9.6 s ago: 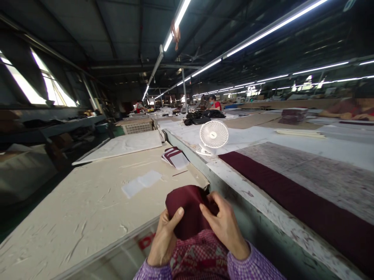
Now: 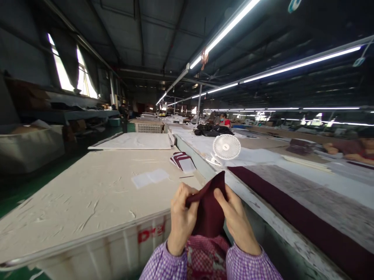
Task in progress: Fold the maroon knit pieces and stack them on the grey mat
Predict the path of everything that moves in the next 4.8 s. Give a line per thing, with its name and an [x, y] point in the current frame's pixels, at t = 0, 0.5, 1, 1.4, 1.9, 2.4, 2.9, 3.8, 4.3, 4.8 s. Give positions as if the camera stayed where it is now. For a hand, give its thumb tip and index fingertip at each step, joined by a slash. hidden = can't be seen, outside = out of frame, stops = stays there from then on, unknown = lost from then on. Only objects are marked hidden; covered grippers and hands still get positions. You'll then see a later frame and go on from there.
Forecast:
bunch of maroon knit pieces: [208, 205] [207, 209] [217, 210] [215, 208] [205, 203] [212, 207] [213, 207] [208, 210] [207, 213] [205, 206]
left hand: [201, 194]/[199, 194] [204, 194]/[205, 189] [205, 197]/[206, 192] [203, 192]/[200, 193] [201, 190]/[199, 190] [203, 196]/[204, 196] [201, 195]/[207, 187] [201, 195]/[204, 194] [201, 198]/[205, 198] [199, 192]/[202, 191]

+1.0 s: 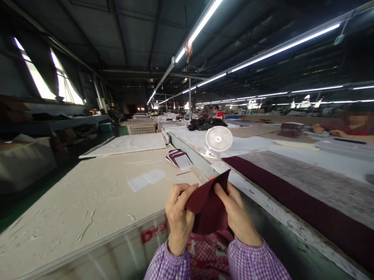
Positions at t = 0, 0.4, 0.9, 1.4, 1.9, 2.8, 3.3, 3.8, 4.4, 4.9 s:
bunch of maroon knit pieces: [209, 204] [207, 201] [198, 198] [204, 201] [205, 201] [200, 204] [200, 208] [198, 201] [198, 202] [198, 204]

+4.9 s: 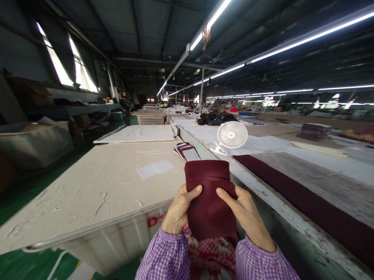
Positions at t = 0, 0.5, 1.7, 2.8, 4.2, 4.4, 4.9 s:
bunch of maroon knit pieces: [210, 200] [211, 203] [210, 203] [210, 206] [209, 205] [209, 205] [210, 208]
left hand: [204, 185]/[207, 183] [192, 175]/[205, 176] [207, 194]/[206, 184] [192, 176]/[202, 178] [189, 175]/[201, 176] [189, 176]/[201, 176] [205, 195]/[203, 184]

